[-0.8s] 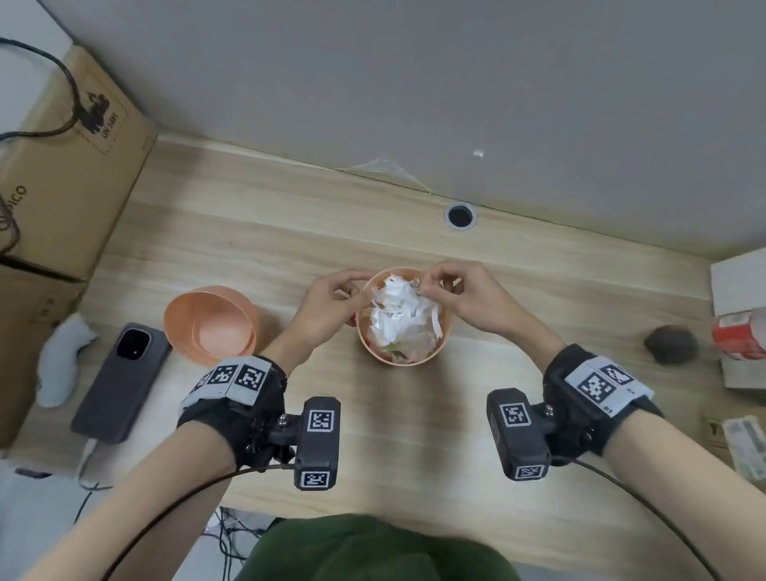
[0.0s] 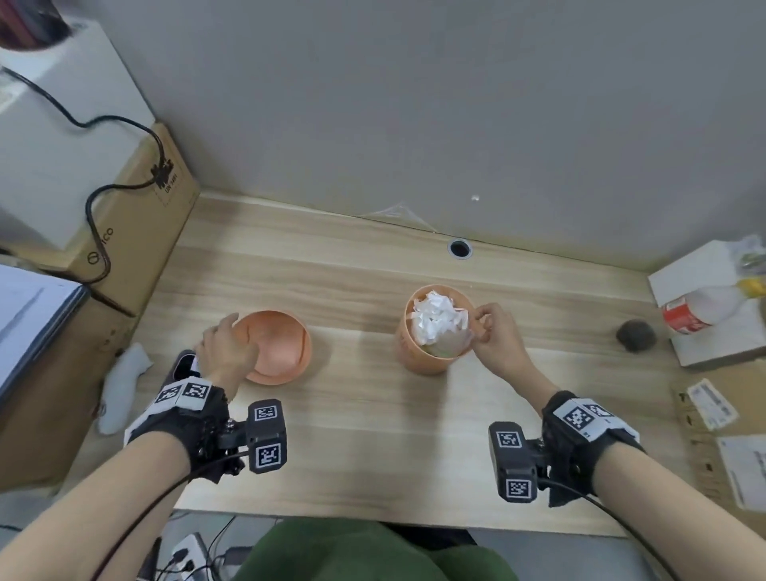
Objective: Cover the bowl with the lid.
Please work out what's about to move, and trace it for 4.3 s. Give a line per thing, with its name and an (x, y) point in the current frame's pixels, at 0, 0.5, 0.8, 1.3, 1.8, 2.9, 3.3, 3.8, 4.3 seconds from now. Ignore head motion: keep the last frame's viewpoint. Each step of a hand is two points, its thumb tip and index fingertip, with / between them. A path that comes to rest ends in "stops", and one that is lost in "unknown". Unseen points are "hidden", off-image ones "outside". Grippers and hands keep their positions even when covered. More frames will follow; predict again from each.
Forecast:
round salmon-pink plastic lid: (274, 346) (320, 292) (428, 235) (490, 272) (480, 310) (434, 319) (436, 317) (460, 314) (512, 282)
left hand: (249, 344)/(235, 317) (288, 301)/(290, 293) (380, 240)/(391, 247) (448, 302)/(456, 313) (458, 257)/(469, 264) (402, 319)/(394, 311) (403, 322)/(401, 318) (451, 350)/(458, 275) (498, 325)/(491, 254)
right hand: (475, 337)/(470, 322) (491, 307)/(486, 296) (472, 256)/(464, 251) (497, 298)/(504, 234) (500, 277)/(493, 280) (421, 294)/(445, 287) (422, 296)/(445, 280) (440, 310)/(458, 278) (507, 286)/(511, 261)

